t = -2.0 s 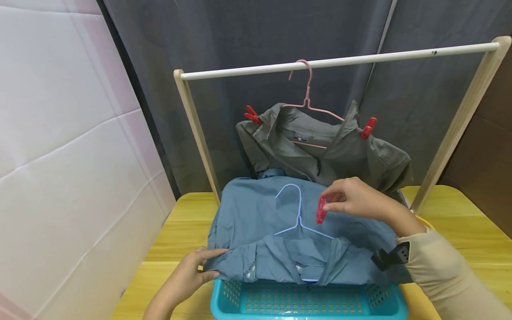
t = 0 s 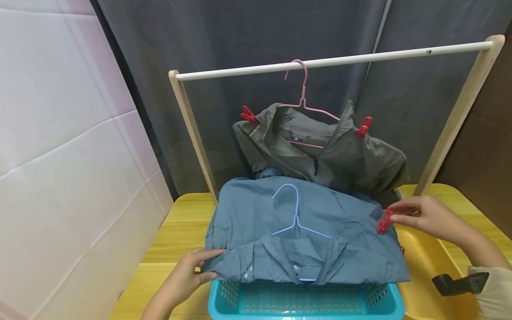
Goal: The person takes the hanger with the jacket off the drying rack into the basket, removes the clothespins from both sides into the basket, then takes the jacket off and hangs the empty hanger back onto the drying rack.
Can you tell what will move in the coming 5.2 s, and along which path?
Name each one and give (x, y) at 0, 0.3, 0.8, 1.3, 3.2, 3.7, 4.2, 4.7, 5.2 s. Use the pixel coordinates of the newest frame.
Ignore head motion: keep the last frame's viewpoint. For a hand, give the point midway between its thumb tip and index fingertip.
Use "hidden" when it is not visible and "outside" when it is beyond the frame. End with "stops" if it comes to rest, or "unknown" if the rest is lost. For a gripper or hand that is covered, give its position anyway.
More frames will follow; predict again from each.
red clothespin: (385, 222) (394, 225) (405, 235) (400, 237) hidden hidden hidden hidden hidden
right hand: (378, 213) (387, 218) (396, 227) (388, 235) unknown

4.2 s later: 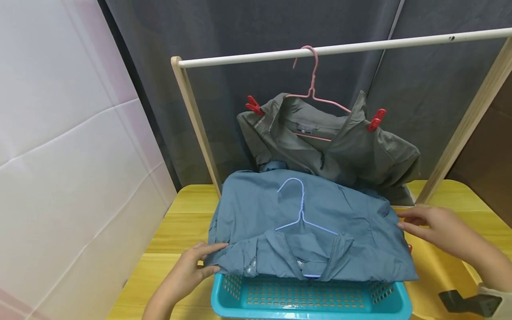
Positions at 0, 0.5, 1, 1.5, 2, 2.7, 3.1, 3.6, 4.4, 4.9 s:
blue wire hanger: (302, 222) (302, 222) (302, 222) (303, 220) (302, 209) (303, 171) (299, 144) (301, 136) (303, 140) (316, 156)
blue jacket: (308, 234) (308, 234) (308, 234) (306, 233) (303, 226) (298, 210) (301, 192) (303, 189) (302, 192) (302, 201)
left hand: (214, 255) (214, 255) (214, 255) (214, 256) (214, 247) (196, 215) (185, 190) (186, 179) (188, 181) (195, 185)
right hand: (384, 222) (369, 230) (348, 244) (342, 248) (346, 231) (352, 194) (348, 167) (335, 150) (311, 150) (307, 164)

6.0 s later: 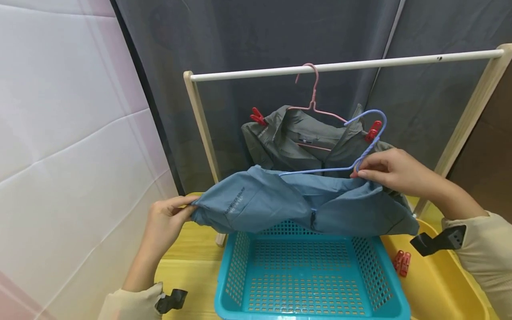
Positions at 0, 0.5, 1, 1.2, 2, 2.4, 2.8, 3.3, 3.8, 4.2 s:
blue wire hanger: (352, 169) (354, 181) (357, 186) (356, 186) (364, 176) (351, 177) (330, 177) (328, 161) (330, 130) (340, 101)
blue jacket: (302, 205) (303, 209) (303, 211) (302, 211) (303, 215) (303, 218) (304, 223) stops
left hand: (189, 202) (184, 215) (186, 219) (186, 222) (195, 228) (201, 234) (217, 243) (224, 254) (224, 255) (223, 258)
right hand: (344, 175) (349, 186) (352, 190) (351, 191) (356, 186) (344, 183) (324, 183) (320, 168) (319, 142) (324, 118)

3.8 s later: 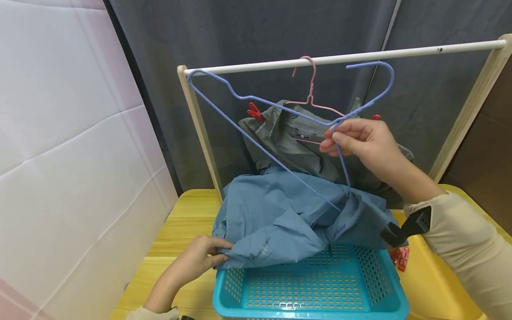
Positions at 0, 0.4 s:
blue wire hanger: (328, 125) (339, 95)
right hand: (317, 137) (322, 113)

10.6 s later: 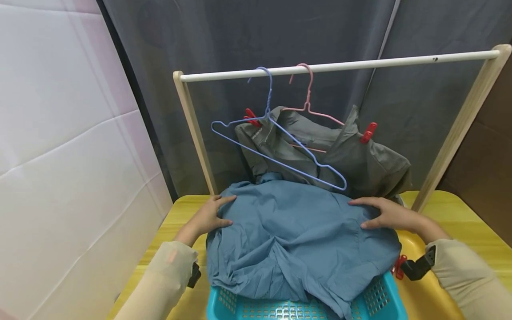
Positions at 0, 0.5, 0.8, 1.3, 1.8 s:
blue jacket: (300, 243) (301, 241) (301, 243) (300, 232) (297, 225)
left hand: (223, 208) (230, 213) (228, 212) (225, 201) (231, 187)
right hand: (343, 213) (340, 219) (346, 219) (349, 194) (339, 181)

